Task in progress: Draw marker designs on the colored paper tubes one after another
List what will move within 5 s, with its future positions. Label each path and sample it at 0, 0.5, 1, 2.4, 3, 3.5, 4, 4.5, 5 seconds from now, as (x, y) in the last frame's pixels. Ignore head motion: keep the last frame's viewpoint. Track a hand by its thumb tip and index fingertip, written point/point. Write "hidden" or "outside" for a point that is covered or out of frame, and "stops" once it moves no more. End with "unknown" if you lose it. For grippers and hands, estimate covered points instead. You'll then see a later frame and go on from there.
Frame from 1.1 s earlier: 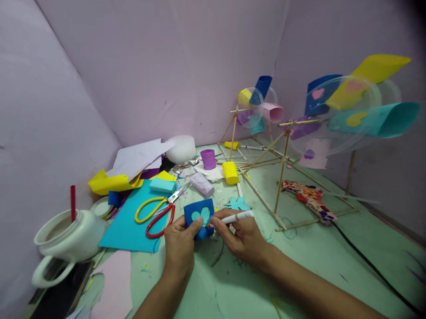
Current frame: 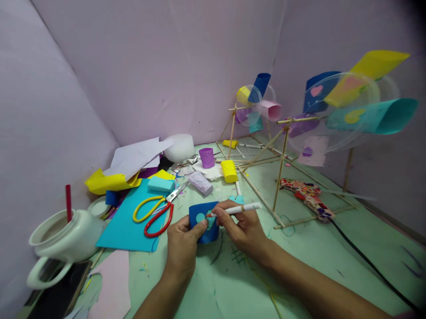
blue paper tube: (204, 222) (205, 223) (207, 225) (206, 227) (209, 225) (209, 226) (205, 236) stops
white marker with orange tip: (236, 209) (236, 207) (237, 208) (230, 216) (242, 204) (232, 209) (259, 198) (234, 238) (230, 243)
teal paper heart cutout: (205, 221) (206, 222) (208, 223) (205, 223) (209, 222) (211, 225) (208, 233) stops
left hand: (213, 218)/(209, 214) (213, 219)/(210, 216) (215, 220)/(212, 218) (218, 223)/(213, 219) (214, 222)/(211, 219) (211, 219)/(209, 219) (208, 228)/(204, 229) (205, 229)/(197, 234) (205, 229)/(196, 234)
right hand: (217, 211)/(213, 216) (218, 209)/(214, 216) (217, 209)/(213, 215) (210, 217)/(206, 221) (221, 201)/(222, 191) (214, 221)/(218, 204) (229, 195)/(225, 193) (208, 241)/(203, 247) (206, 244)/(202, 249)

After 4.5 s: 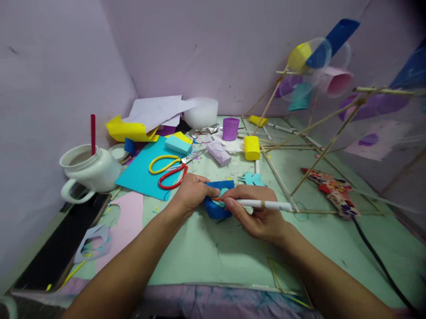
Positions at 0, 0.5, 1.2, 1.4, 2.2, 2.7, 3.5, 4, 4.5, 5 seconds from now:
blue paper tube: (218, 199) (218, 198) (219, 200) (219, 199) (218, 200) (219, 199) (219, 191) (221, 186) (220, 185) (220, 174)
white marker with orange tip: (256, 204) (249, 208) (250, 201) (251, 200) (248, 203) (252, 199) (255, 186) (269, 175) (268, 171) (238, 179)
teal paper heart cutout: (221, 196) (221, 193) (221, 195) (221, 195) (220, 194) (221, 196) (222, 189) (245, 170) (248, 169) hidden
left hand: (220, 192)/(212, 194) (220, 192)/(211, 193) (221, 193)/(214, 194) (222, 192)/(214, 193) (221, 192)/(212, 194) (224, 193)/(213, 194) (224, 185)/(218, 186) (222, 172)/(216, 179) (216, 167)/(209, 179) (214, 162)/(211, 174)
right hand: (226, 201)/(219, 205) (223, 203)/(217, 206) (224, 200)/(224, 210) (226, 200)/(225, 209) (223, 202)/(221, 210) (228, 201)/(228, 212) (236, 182)/(236, 170) (250, 170)/(253, 161) (254, 166)/(255, 160) (216, 199)/(232, 162)

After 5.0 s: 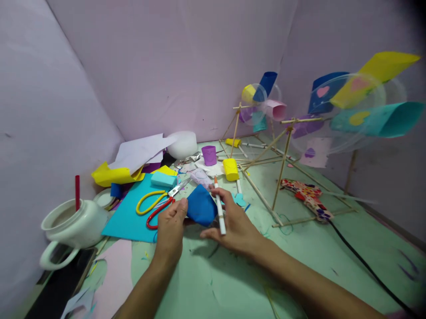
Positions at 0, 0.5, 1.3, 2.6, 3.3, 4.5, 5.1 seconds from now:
blue paper tube: (201, 206) (207, 202) (204, 211) (205, 212) (192, 211) (198, 199) (204, 194)
white marker with orange tip: (219, 207) (223, 206) (214, 215) (230, 215) (233, 195) (249, 195) (231, 211)
left hand: (192, 197)/(194, 208) (194, 205)/(193, 200) (209, 225)/(207, 221) (207, 220)/(204, 202) (200, 217)/(193, 190) (199, 201)/(193, 189) (211, 203)/(208, 193)
right hand: (202, 232)/(211, 191) (209, 220)/(216, 190) (208, 227)/(205, 199) (213, 223)/(221, 204) (224, 215)/(221, 190) (231, 189)/(232, 185) (218, 209)/(218, 201)

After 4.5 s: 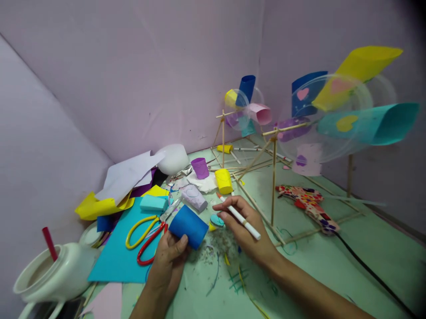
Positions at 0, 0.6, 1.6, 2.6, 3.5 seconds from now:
blue paper tube: (188, 227) (194, 222) (190, 225) (209, 244) (195, 232)
white marker with orange tip: (242, 220) (224, 239) (240, 220) (226, 228) (238, 214)
left hand: (188, 232)/(183, 214) (200, 234)/(199, 218) (190, 236)/(190, 225) (207, 252)/(206, 229) (205, 247)/(187, 219)
right hand: (221, 214)/(223, 209) (210, 239)/(209, 229) (222, 219)/(214, 215) (217, 249)/(219, 227) (222, 216)/(226, 209)

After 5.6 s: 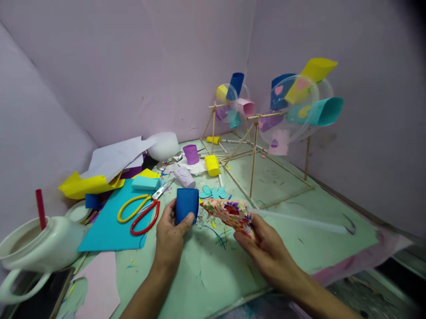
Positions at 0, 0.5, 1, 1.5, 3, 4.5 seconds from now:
floral-patterned hot glue gun: (230, 214) (225, 213) (224, 215) (222, 221) (223, 220) (296, 184)
left hand: (194, 210)/(179, 197) (195, 211)/(178, 197) (194, 210)/(178, 197) (193, 208)/(177, 197) (193, 209)/(176, 197) (183, 205)/(179, 200)
right hand: (237, 231)/(232, 225) (232, 228)/(223, 219) (231, 230)/(222, 220) (230, 234)/(222, 230) (229, 235)/(215, 222) (293, 191)/(293, 194)

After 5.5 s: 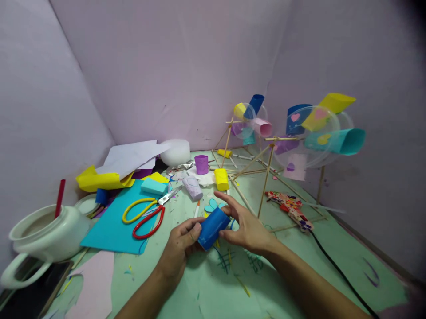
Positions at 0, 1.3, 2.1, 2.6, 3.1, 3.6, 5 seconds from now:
blue paper tube: (213, 228) (208, 221) (214, 221) (210, 220) (213, 223) (163, 197) (203, 222)
white marker with orange tip: (197, 211) (197, 211) (197, 211) (197, 211) (197, 211) (197, 211) (239, 206)
left hand: (202, 222)/(207, 221) (204, 231)/(196, 215) (204, 227)/(202, 216) (206, 228)/(200, 216) (214, 239)/(204, 216) (160, 204)/(157, 201) (200, 227)/(201, 215)
right hand: (222, 235)/(214, 194) (220, 225)/(219, 193) (217, 230)/(216, 193) (216, 231)/(214, 192) (215, 229)/(217, 187) (238, 191)/(233, 188) (221, 221)/(222, 197)

